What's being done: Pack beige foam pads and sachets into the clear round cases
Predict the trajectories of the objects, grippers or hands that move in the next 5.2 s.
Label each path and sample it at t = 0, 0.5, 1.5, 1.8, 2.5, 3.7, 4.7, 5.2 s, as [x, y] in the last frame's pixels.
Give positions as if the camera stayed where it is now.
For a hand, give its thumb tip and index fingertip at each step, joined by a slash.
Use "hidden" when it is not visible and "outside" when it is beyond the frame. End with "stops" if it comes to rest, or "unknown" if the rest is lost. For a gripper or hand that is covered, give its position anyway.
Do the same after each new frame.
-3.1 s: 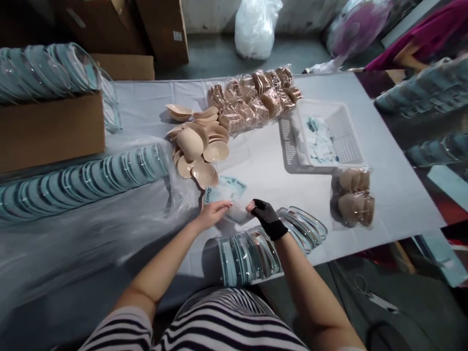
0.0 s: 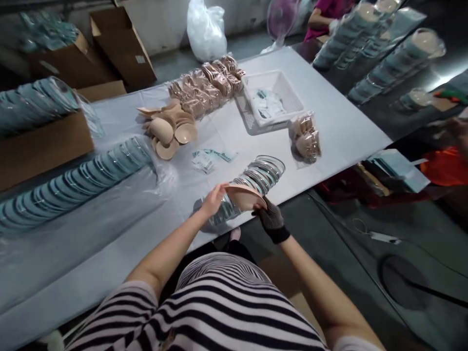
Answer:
short stack of clear round cases: [250, 183] [250, 183] [249, 187] [249, 186] [258, 183] [271, 187] [267, 191] [267, 190]
pair of beige foam pads: [245, 197] [231, 212] [223, 209] hidden hidden hidden hidden hidden
left hand: [229, 188]/[233, 191] [226, 219]/[223, 214] [217, 219]/[216, 195] [216, 220]/[217, 194] [237, 214]/[249, 196] [275, 156]/[271, 161] [273, 159]/[271, 164] [273, 161]/[270, 160]
right hand: [254, 203]/[251, 195] [236, 220]/[237, 212] [228, 217]/[227, 217] [224, 219]/[227, 218] [263, 188]/[264, 186] [277, 171]/[277, 171] unknown

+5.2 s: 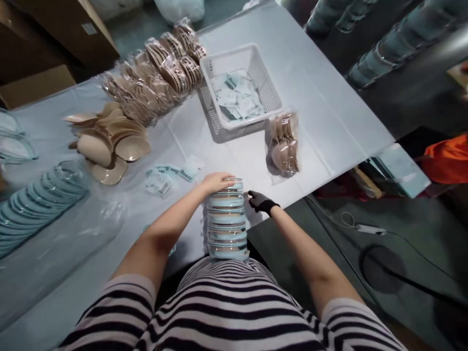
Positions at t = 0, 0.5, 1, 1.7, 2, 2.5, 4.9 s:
short stack of clear round cases: [227, 220] [229, 219] [228, 215] [229, 216] [228, 217] [228, 219] [225, 188]
left hand: [234, 184]/[234, 179] [237, 183]/[236, 181] [235, 187]/[234, 173] [235, 186]/[234, 173] [235, 187]/[235, 174] [236, 190]/[234, 172] [224, 230]/[222, 208]
right hand: [242, 199]/[240, 198] [225, 199]/[228, 205] [248, 218]/[245, 217] [242, 216]/[245, 217] [243, 215]/[245, 218] unknown

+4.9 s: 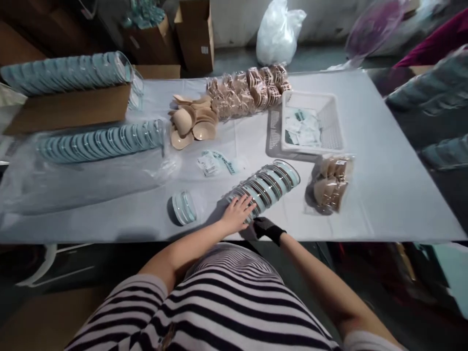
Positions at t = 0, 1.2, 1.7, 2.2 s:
short stack of clear round cases: [265, 189] [267, 189] [270, 187] [274, 184]
left hand: [248, 223]/[255, 204] [248, 221]/[249, 217] [246, 219]/[246, 194] [249, 222]/[237, 195]
right hand: [248, 221]/[254, 226] [251, 224]/[254, 227] [243, 213]/[246, 219] [237, 192]/[241, 194]

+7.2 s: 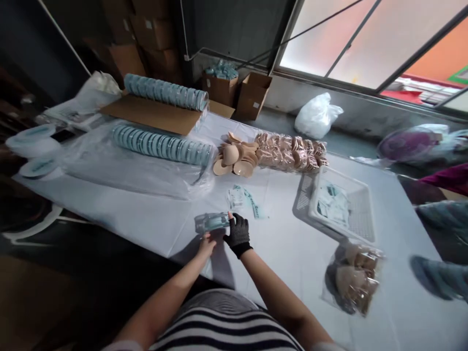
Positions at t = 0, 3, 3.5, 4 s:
long stack of clear round cases: [165, 94] hidden hidden [237, 237]
few spare clear round cases: [213, 224] [274, 193] stops

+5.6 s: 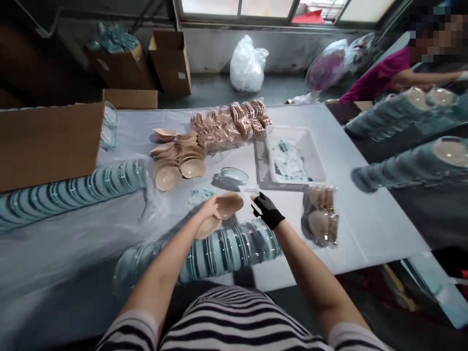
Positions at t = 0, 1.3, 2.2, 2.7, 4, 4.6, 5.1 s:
pair of beige foam pads: [221, 212] hidden [249, 239] [297, 266] hidden hidden hidden
pile of loose beige foam pads: [178, 157] [178, 157] [178, 157] [178, 157] [178, 157] [186, 153] [188, 151]
bunch of white and teal sachets: [200, 197] [200, 197] [200, 197] [200, 197] [200, 197] [206, 204] [216, 221]
right hand: [252, 198]/[251, 198] [263, 208]/[263, 207] [265, 271]/[259, 237] [309, 282]/[310, 266] [283, 254]/[280, 260] [222, 205]/[219, 204] [187, 165]/[182, 159]

